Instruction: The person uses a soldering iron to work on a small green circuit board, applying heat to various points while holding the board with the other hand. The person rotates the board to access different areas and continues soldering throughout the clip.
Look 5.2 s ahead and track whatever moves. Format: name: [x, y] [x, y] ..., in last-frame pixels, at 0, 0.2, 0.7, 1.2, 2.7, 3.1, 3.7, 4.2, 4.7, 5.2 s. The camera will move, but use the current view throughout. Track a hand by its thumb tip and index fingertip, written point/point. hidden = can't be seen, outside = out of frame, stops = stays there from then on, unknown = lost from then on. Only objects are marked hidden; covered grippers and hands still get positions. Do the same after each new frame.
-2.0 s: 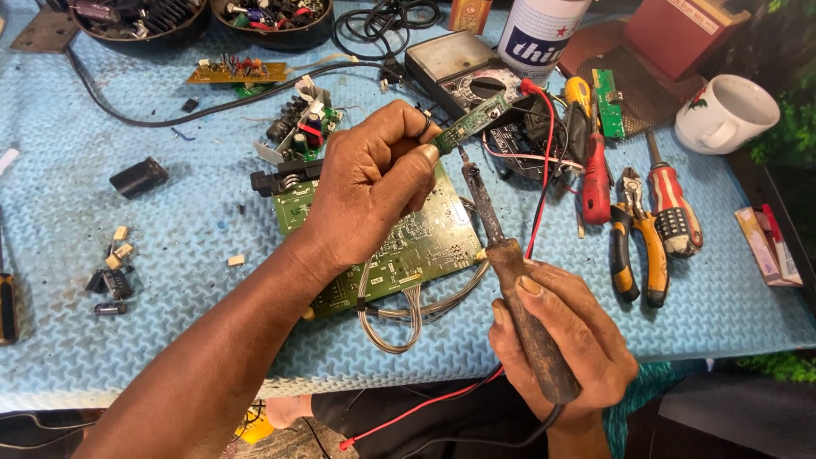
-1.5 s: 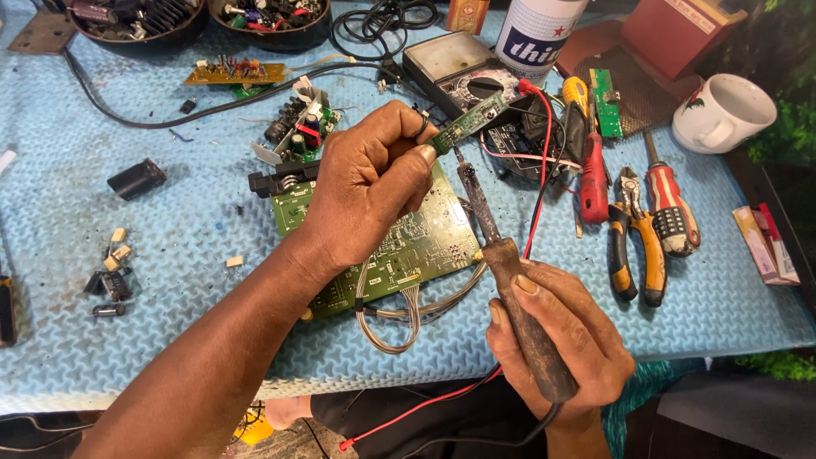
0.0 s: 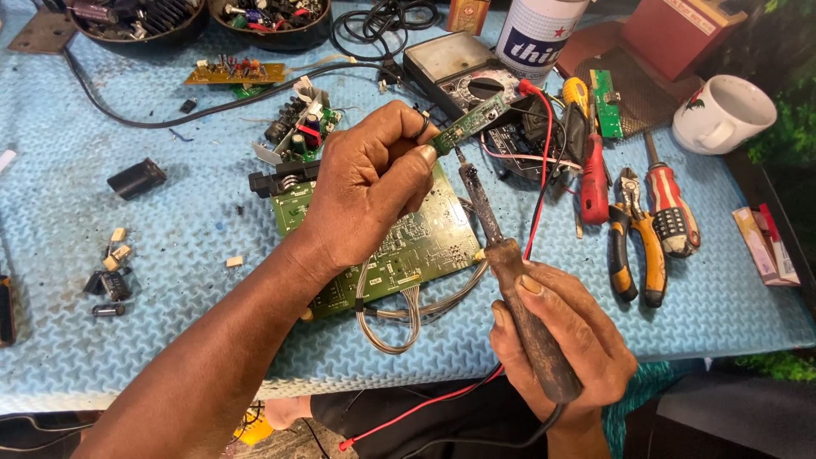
right hand: [498, 316]/[527, 292] [499, 315]/[526, 290] [511, 312]/[539, 286] [516, 310]/[544, 284] [516, 307]/[545, 283] [513, 322]/[547, 296] [511, 314]/[542, 292] stops

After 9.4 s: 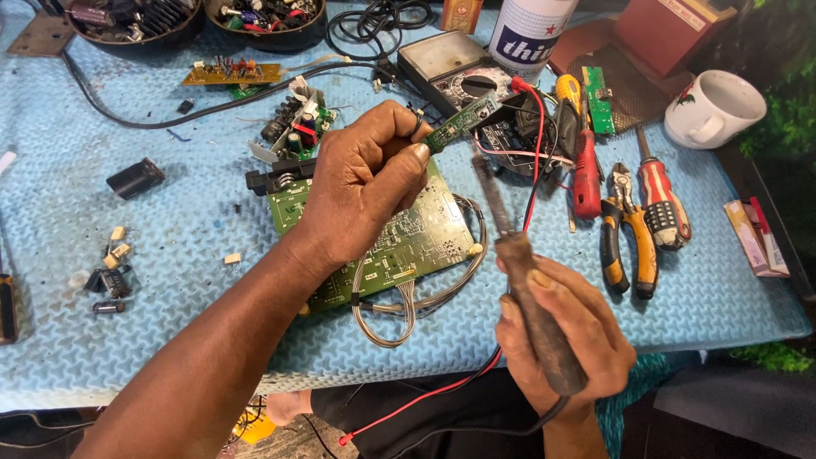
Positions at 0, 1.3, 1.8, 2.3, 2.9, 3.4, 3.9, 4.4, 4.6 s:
left hand: [420, 148]/[411, 161] [418, 147]/[418, 157] [422, 153]/[423, 160] stops

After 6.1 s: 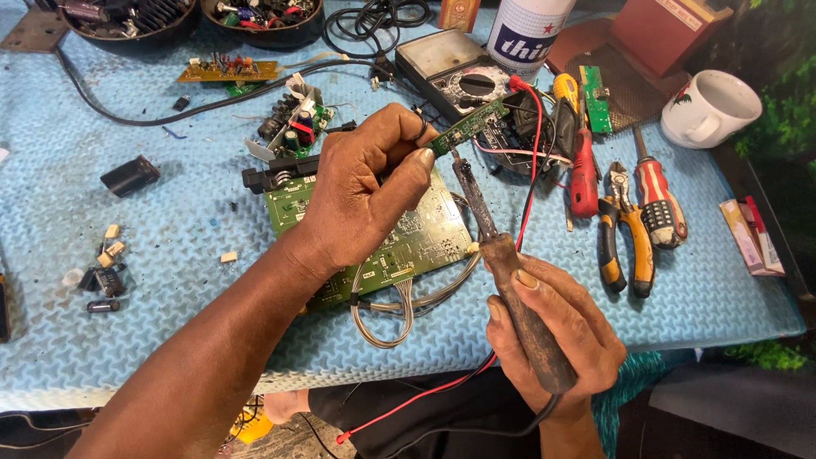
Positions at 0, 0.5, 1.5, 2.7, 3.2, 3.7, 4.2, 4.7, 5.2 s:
soldering iron with brown handle: [504, 265] [505, 263] [509, 266] [509, 266] [543, 255] [554, 241] [552, 235] [558, 238] [558, 166]
small narrow green circuit board: [467, 126] [467, 126] [466, 124] [466, 126] [458, 114] [427, 67] [423, 68] [395, 95] [390, 102]
left hand: [428, 155]/[427, 157] [429, 158]/[429, 155] [430, 153]/[427, 157] [428, 152]/[426, 157] [419, 144]/[415, 152] [413, 126]/[410, 116] [415, 128]/[376, 132] [419, 131]/[384, 131] [416, 123]/[376, 129]
right hand: [497, 306]/[523, 286] [496, 305]/[527, 282] [499, 305]/[531, 285] [493, 306]/[519, 290] [523, 301]/[558, 280] [530, 288]/[569, 265] [526, 289]/[564, 262] [512, 293]/[549, 270] [476, 229]/[539, 193]

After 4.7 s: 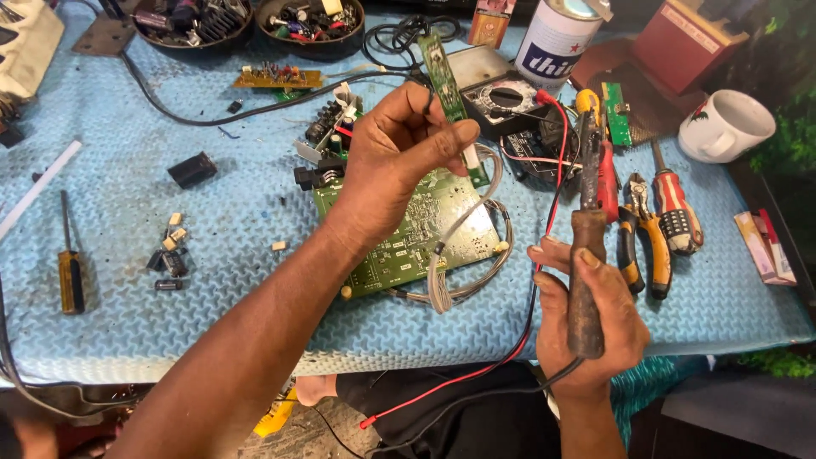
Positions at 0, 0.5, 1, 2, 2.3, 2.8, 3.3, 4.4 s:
soldering iron with brown handle: [588, 232] [594, 166] [512, 69] [521, 45] [523, 50] [520, 43] [532, 55] [545, 81]
small narrow green circuit board: [450, 102] [443, 108] [425, 94] [460, 89] [446, 94] [445, 95] [450, 102] [455, 123]
left hand: [469, 134]/[437, 133] [466, 127]/[429, 132] [450, 108]/[428, 84] [414, 96]/[414, 107] [412, 111]/[415, 110] [411, 120]/[417, 100] [420, 134]/[421, 107] [429, 142]/[415, 161]
right hand: [544, 282]/[580, 259] [516, 220]/[577, 189] [473, 140]/[503, 92] [494, 94]/[510, 59] [491, 91]/[507, 61] [492, 90]/[508, 55] [498, 95]/[518, 65] [508, 105]/[526, 83]

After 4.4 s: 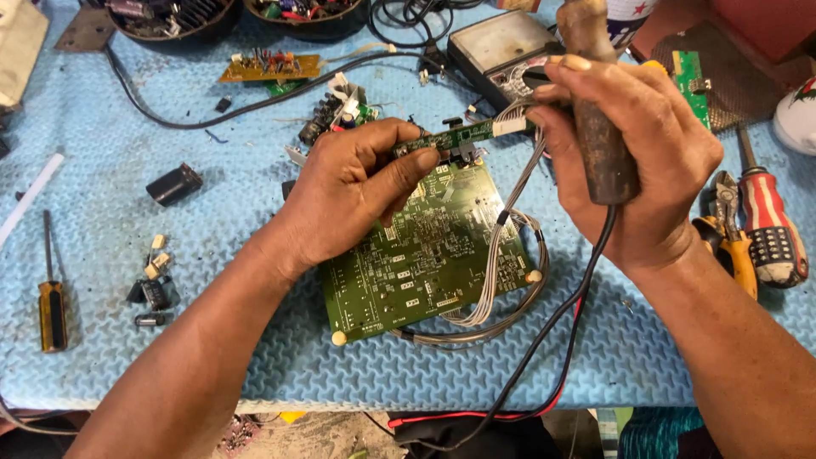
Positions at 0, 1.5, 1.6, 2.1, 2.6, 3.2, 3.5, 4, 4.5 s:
soldering iron with brown handle: [594, 77] [596, 81] [593, 81] [589, 82] [575, 89] [559, 85] [557, 83] [577, 96] [578, 123]
left hand: [430, 160]/[415, 181] [421, 159]/[436, 133] [419, 157]/[436, 129] [410, 149]/[412, 108] [420, 132]/[406, 130] [419, 130]/[403, 144] [414, 125]/[401, 142] [418, 130]/[414, 134] [421, 125]/[403, 145]
right hand: [538, 110]/[565, 80] [555, 98]/[569, 90] [563, 93]/[567, 92] [574, 93]/[560, 85] [566, 106]/[549, 99] [552, 106]/[539, 99] [542, 112]/[535, 97] [514, 185]/[555, 115] [472, 190]/[539, 114]

